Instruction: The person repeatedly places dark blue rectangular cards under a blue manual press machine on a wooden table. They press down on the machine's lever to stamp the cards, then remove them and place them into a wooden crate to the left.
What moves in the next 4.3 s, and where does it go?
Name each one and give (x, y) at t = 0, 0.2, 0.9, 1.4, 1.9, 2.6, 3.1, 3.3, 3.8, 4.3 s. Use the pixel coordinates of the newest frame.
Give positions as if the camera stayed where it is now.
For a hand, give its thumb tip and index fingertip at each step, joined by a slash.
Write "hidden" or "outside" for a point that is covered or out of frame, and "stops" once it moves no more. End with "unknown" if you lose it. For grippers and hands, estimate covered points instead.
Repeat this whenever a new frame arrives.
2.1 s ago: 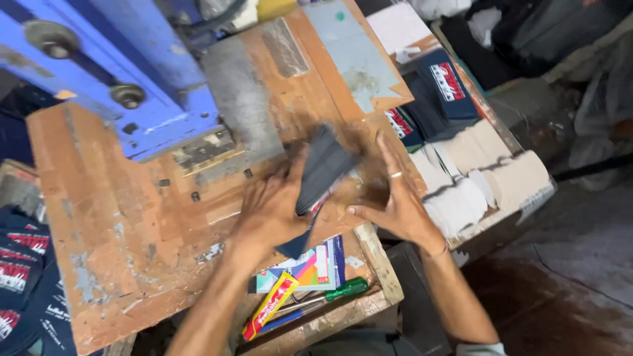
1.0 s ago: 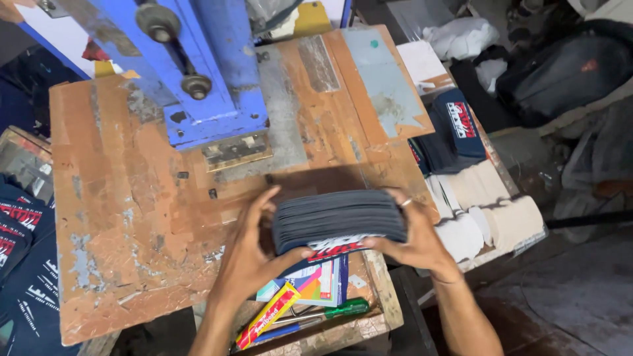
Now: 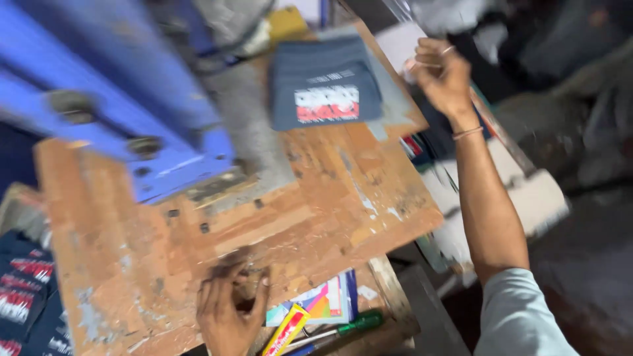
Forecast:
dark blue printed card: hidden hidden hidden hidden hidden (367, 153) (330, 201) (315, 178) (214, 195) (209, 194)
left hand: (262, 280)/(242, 262) (267, 284)/(246, 274) (267, 291)/(247, 275) (269, 281)/(250, 274) (268, 274)/(249, 266) (108, 179)/(90, 167) (147, 163)/(135, 154) (170, 165)/(162, 160) (199, 192)/(187, 175) (153, 169)/(143, 161)
right hand: (398, 75)/(418, 40) (433, 131)/(428, 132) (404, 181)/(413, 160) (408, 164)/(412, 158) (463, 131)/(478, 140) (360, 170)/(371, 148) (321, 241)/(328, 208) (294, 233)/(305, 184) (207, 253)/(205, 208) (262, 279)/(252, 253)

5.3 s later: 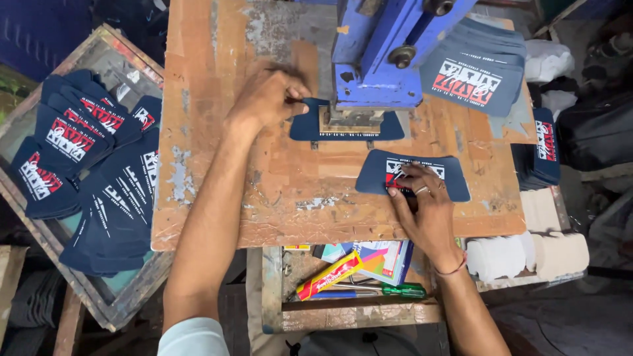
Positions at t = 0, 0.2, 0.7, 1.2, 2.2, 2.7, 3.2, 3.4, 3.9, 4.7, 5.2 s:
dark blue printed card: (347, 121) (347, 123) (309, 56) (245, 17) (243, 74) (242, 79) (218, 80) stops
dark blue printed card: (412, 176) (412, 179) (411, 130) (348, 119) (357, 124) (357, 124) (357, 124) (356, 124) (339, 85) (257, 56) (244, 57)
dark blue printed card: hidden hidden hidden hidden hidden hidden (423, 155) (444, 172) (443, 171) (348, 120) (352, 124)
left hand: (303, 111)/(306, 95) (309, 111)/(308, 101) (283, 57)/(292, 42) (200, 12)/(195, 4) (265, 78)/(244, 43) (268, 87)/(251, 56) (291, 80)/(277, 50) (318, 108)/(321, 96) (321, 82)/(326, 68) (288, 100)/(257, 44) (249, 83)/(233, 59)
right hand: (392, 191)/(399, 183) (391, 194)/(398, 184) (357, 165)/(379, 127) (306, 178)/(318, 136) unknown

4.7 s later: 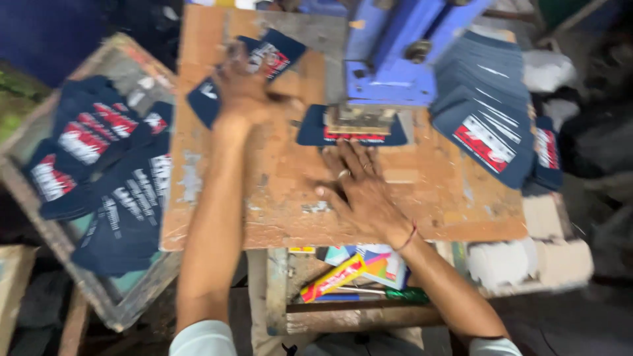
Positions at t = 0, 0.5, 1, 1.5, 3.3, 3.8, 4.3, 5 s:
dark blue printed card: (263, 61) (250, 62) (250, 62) (250, 62) hidden hidden hidden hidden
dark blue printed card: (352, 127) (356, 130) (356, 130) (355, 126) (254, 65) (254, 65) (254, 65) hidden
dark blue printed card: (483, 143) (490, 137) (430, 193) (423, 187) (335, 148) (366, 128) (328, 82) (251, 65)
dark blue printed card: hidden hidden (485, 154) (485, 154) (456, 177) (429, 179) (431, 182) (366, 129)
left hand: (293, 105)/(263, 50) (254, 88)/(239, 64) (277, 82)/(258, 70) (320, 114)/(319, 100) unknown
right hand: (321, 192)/(329, 151) (465, 164)/(488, 133) (427, 211)/(438, 193) (397, 208)/(407, 191) (438, 193)/(449, 178) (417, 191)/(424, 184) (382, 230)/(398, 187) (324, 184)/(337, 142)

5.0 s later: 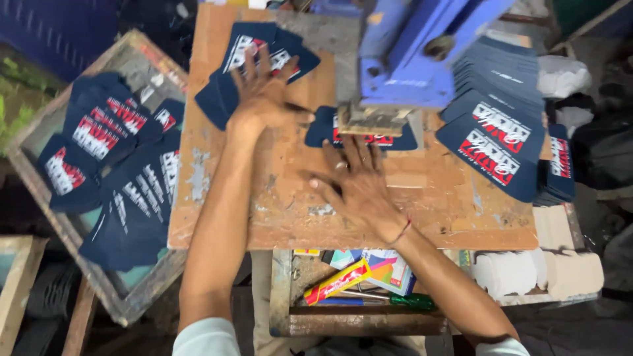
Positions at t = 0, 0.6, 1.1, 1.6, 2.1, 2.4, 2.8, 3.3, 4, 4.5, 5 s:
dark blue printed card: (247, 61) (243, 44) (243, 44) (243, 44) hidden hidden hidden hidden hidden hidden hidden
dark blue printed card: (361, 130) (355, 134) (355, 134) (358, 127) (286, 32) (270, 16) (263, 16) (257, 27) (229, 68) stops
dark blue printed card: (490, 156) (490, 156) (433, 195) (426, 187) (406, 132) (359, 124) (356, 131) (356, 131) (356, 130) (322, 67) (265, 50)
dark blue printed card: hidden hidden (489, 128) (489, 128) (489, 128) (489, 128) (489, 128) (490, 131) (417, 190) (434, 154) (360, 129)
left hand: (309, 119)/(290, 55) (264, 93)/(245, 60) (283, 86)/(269, 59) (324, 114)/(322, 104) (257, 27)/(256, 17) (220, 8)/outside (215, 12)/(210, 3) (210, 22)/(208, 16) (315, 113)/(315, 101) (292, 64)/(302, 50) (311, 129)/(290, 51)
right hand: (317, 183)/(331, 142) (380, 224)/(384, 204) (401, 211)/(415, 190) (394, 207)/(410, 182) (351, 166)/(370, 133) (306, 176)/(320, 136) (346, 235)/(354, 197) (458, 157)/(485, 132) (401, 208)/(411, 195) (381, 190)/(406, 152) (319, 183)/(331, 142)

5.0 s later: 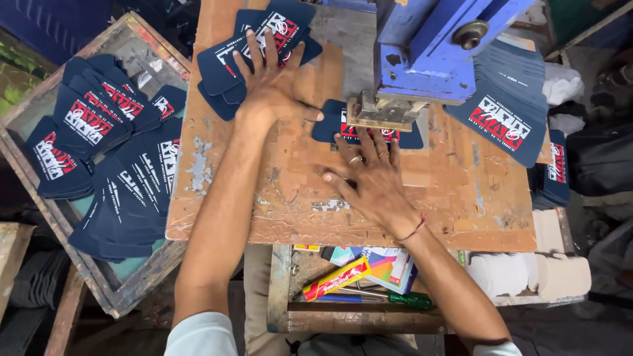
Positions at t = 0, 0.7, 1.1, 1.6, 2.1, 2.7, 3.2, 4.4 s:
dark blue printed card: (368, 126) (359, 129) (359, 129) (362, 128) (341, 79) (282, 5) (281, 2) (246, 49)
dark blue printed card: (497, 124) (497, 118) (496, 149) (458, 178) (444, 163) (365, 124) (363, 124) (336, 42)
dark blue printed card: hidden hidden hidden (495, 168) (495, 168) (495, 168) (487, 153) (446, 149)
small bunch of dark blue cards: hidden hidden (501, 130) (492, 158) stops
left hand: (319, 123)/(301, 42) (274, 84)/(258, 46) (275, 83)/(258, 45) (328, 113)/(329, 98) (319, 72)/(324, 65) outside outside (308, 50)/(317, 36)
right hand: (325, 178)/(338, 137) (483, 141)/(519, 94) (486, 166)/(496, 149) (453, 197)/(461, 187) (389, 191)/(418, 153) (326, 188)/(338, 146) (473, 167)/(494, 151) (389, 181)/(417, 143)

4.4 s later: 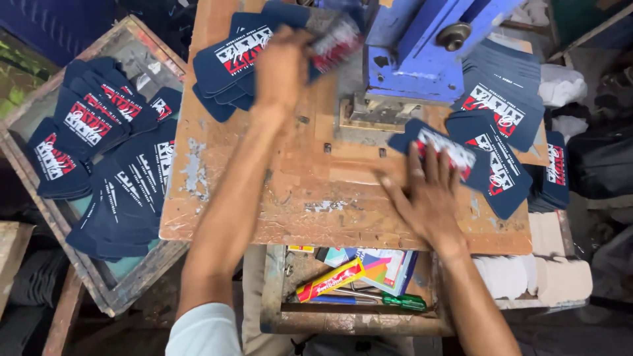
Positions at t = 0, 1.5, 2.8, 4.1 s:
dark blue printed card: (331, 45) (284, 89) hidden hidden
dark blue printed card: (440, 151) (359, 131) (359, 131) (286, 40)
dark blue printed card: (492, 166) (504, 147) (415, 199) (360, 126)
left hand: (303, 54)/(312, 40) (254, 80)/(203, 34) (267, 82)/(253, 74) (245, 31)/(242, 24)
right hand: (384, 183)/(412, 145) (516, 182)/(520, 178) (415, 212)/(421, 207) (315, 178)/(327, 137)

